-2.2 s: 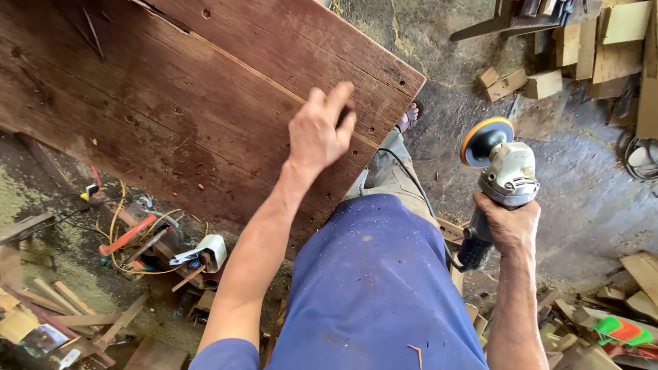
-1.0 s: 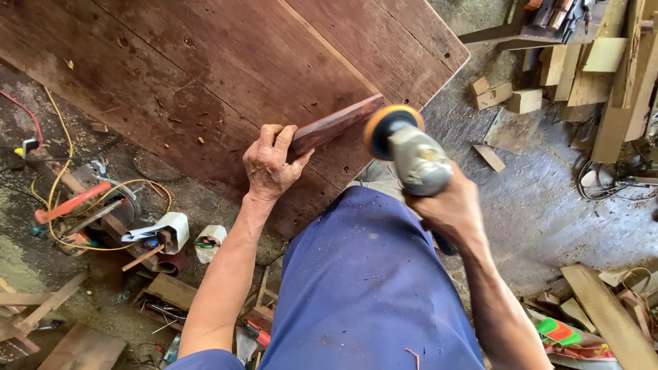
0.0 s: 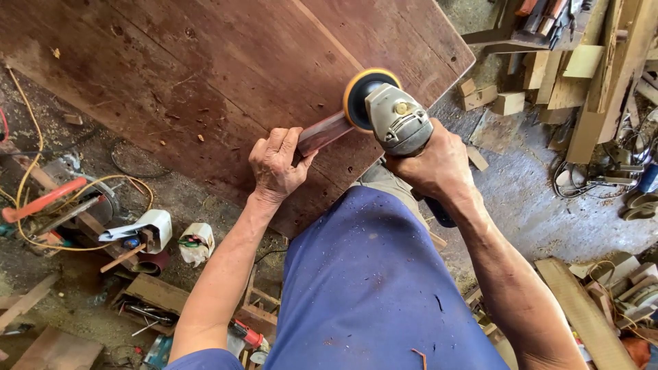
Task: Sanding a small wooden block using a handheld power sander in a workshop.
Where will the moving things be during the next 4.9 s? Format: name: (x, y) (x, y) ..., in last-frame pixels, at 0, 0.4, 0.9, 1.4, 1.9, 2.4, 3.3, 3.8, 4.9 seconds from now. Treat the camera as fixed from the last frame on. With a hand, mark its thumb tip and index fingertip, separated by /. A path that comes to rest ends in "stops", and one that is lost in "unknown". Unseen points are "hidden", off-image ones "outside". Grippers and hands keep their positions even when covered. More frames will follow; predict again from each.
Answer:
handheld power sander with orange-rimmed disc: (399, 125) (378, 129) (475, 133) (447, 162) (385, 158) (408, 114) (423, 125) (384, 163) (401, 151)
small reddish wooden block: (329, 129) (320, 135) (337, 128) (336, 116) (335, 111) (332, 123) (335, 117) stops
left hand: (317, 151)/(301, 129) (316, 151)/(300, 130) (319, 154)/(299, 133) (320, 153)/(288, 156) (325, 154)/(304, 132) (320, 152)/(303, 132) (314, 148)/(302, 128) (305, 147)/(305, 131) (314, 150)/(309, 128)
right hand: (382, 158)/(412, 138) (364, 166)/(396, 139) (437, 168)/(458, 148) (424, 190)/(446, 170) (370, 191)/(397, 162) (389, 150)/(420, 122) (391, 165)/(420, 140) (376, 196)/(404, 171) (385, 185)/(411, 158)

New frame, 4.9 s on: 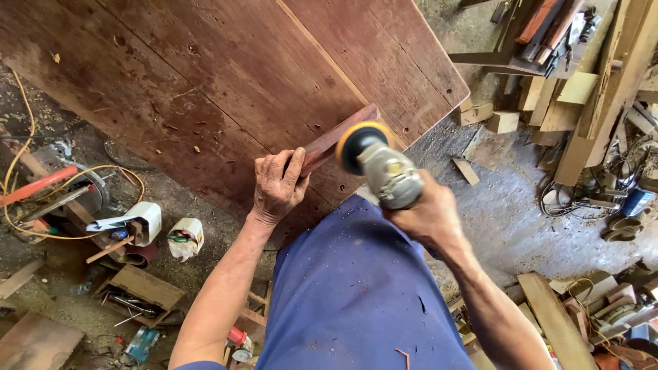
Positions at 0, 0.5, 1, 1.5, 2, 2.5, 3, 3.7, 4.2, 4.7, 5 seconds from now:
handheld power sander with orange-rimmed disc: (391, 177) (408, 156) (425, 146) (368, 182) (366, 177) (380, 165) (445, 140) (495, 194) (455, 192) (381, 185) (392, 174)
small reddish wooden block: (334, 138) (336, 137) (334, 139) (330, 132) (338, 127) (320, 147) (333, 139) (357, 139) (337, 136) (334, 140) (334, 142)
left hand: (307, 169)/(303, 149) (308, 170)/(302, 150) (307, 168)/(299, 148) (306, 166)/(295, 146) (305, 166)/(296, 146) (304, 166)/(296, 146) (309, 168)/(294, 150) (327, 111)/(332, 115) (310, 160)/(305, 144) (320, 163)/(308, 144) (319, 163)/(308, 145)
right hand: (373, 208)/(400, 183) (385, 188)/(414, 166) (399, 180)/(426, 160) (362, 213)/(390, 188) (362, 208)/(390, 184) (371, 199)/(400, 174) (411, 175)/(431, 159) (468, 207)/(477, 199) (420, 214)/(448, 193) (367, 217)/(397, 190) (376, 204)/(405, 184)

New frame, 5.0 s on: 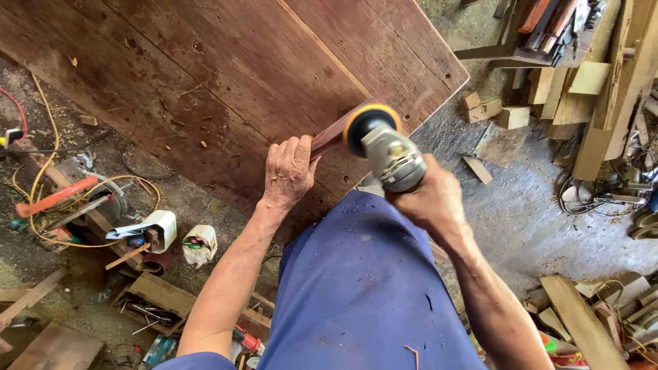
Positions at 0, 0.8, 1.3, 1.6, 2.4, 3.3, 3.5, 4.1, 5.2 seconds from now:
handheld power sander with orange-rimmed disc: (394, 160) (380, 169) (401, 160) (375, 171) (408, 158) (357, 181) (358, 180) (413, 146) (404, 162)
small reddish wooden block: (335, 133) (332, 135) (338, 132) (327, 136) (339, 131) (350, 123) (351, 123) (337, 133) (324, 125)
right hand: (378, 191)/(408, 170) (373, 199)/(400, 179) (380, 192)/(409, 174) (368, 204)/(394, 181) (386, 190)/(415, 168) (358, 207)/(385, 185) (360, 208)/(384, 185) (389, 182)/(416, 159) (385, 194)/(414, 169)

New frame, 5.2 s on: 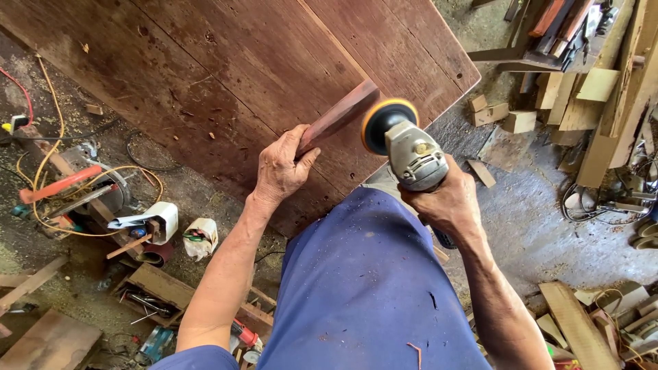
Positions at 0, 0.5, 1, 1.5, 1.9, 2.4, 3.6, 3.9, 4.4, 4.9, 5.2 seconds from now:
handheld power sander with orange-rimmed disc: (414, 159) (377, 156) (375, 156) (366, 164) (361, 170) (399, 144) (396, 160) (418, 147) (374, 163) (402, 147) (498, 146)
small reddish wooden block: (335, 119) (328, 127) (325, 130) (341, 113) (345, 113) (333, 125) (340, 126) (342, 126) (344, 120) (336, 134) (332, 130)
left hand: (318, 149)/(309, 128) (320, 150)/(310, 132) (317, 151)/(310, 135) (315, 151)/(311, 136) (314, 153)/(311, 137) (315, 149)/(310, 135) (320, 154)/(311, 132) (321, 154)/(311, 134) (323, 151)/(312, 134) (322, 151)/(312, 133) (313, 158)/(299, 138)
right hand: (395, 191)/(425, 166) (369, 188)/(398, 165) (369, 187)/(397, 166) (362, 195)/(389, 172) (362, 199)/(387, 176) (383, 176)/(413, 155) (381, 190)/(412, 169) (388, 183)/(423, 164) (374, 194)/(405, 173) (394, 182)/(428, 160) (472, 172)/(482, 165)

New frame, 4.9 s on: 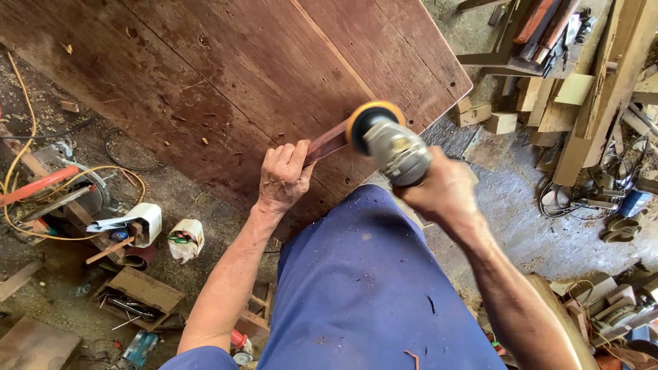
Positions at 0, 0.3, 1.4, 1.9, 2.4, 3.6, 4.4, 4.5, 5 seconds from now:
handheld power sander with orange-rimmed disc: (397, 154) (490, 155) (404, 170) (349, 175) (355, 170) (427, 155) (354, 172) (348, 176) (400, 143)
small reddish wooden block: (332, 141) (328, 136) (316, 132) (325, 124) (313, 135) stops
left hand: (318, 157)/(308, 140) (309, 165)/(295, 145) (301, 165)/(293, 147) (300, 164)/(292, 155) (298, 163)/(291, 154) (299, 164)/(290, 141) (299, 165)/(288, 155) stops
right hand: (390, 188)/(422, 167) (465, 180)/(474, 173) (388, 201)/(414, 177) (352, 207)/(373, 180) (354, 203)/(379, 177) (400, 186)/(421, 161) (352, 205)/(376, 179) (351, 206)/(372, 180) (373, 179)/(394, 156)

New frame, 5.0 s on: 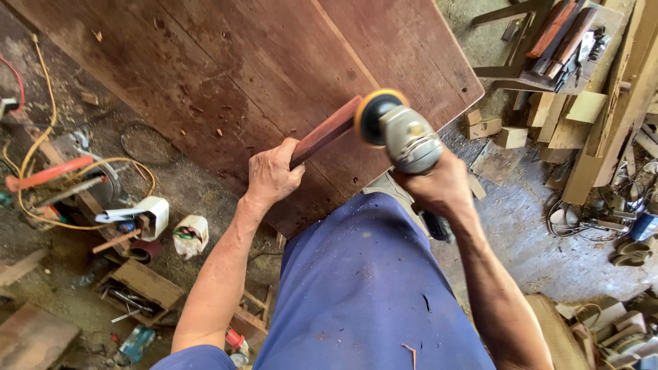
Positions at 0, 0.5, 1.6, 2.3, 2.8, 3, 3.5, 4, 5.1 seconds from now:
handheld power sander with orange-rimmed disc: (411, 144) (501, 181) (511, 236) (507, 239) (477, 218) (456, 209) (412, 192) (385, 192) (404, 178)
small reddish wooden block: (326, 132) (353, 136) (374, 178) (353, 126) (347, 145) stops
left hand: (306, 164)/(296, 153) (349, 149)/(349, 127) (397, 168)/(385, 157) (332, 130)/(316, 118) (325, 165)/(321, 137) (328, 170)/(324, 139) (329, 170)/(324, 146) (324, 163)/(325, 145) (320, 163)/(320, 143)
right hand: (383, 177)/(405, 157) (466, 194)/(479, 190) (487, 240)/(497, 235) (480, 246)/(488, 241) (443, 235)/(461, 227) (422, 231)/(444, 214) (391, 220)/(418, 198) (372, 223)/(398, 200) (385, 210)/(409, 188)

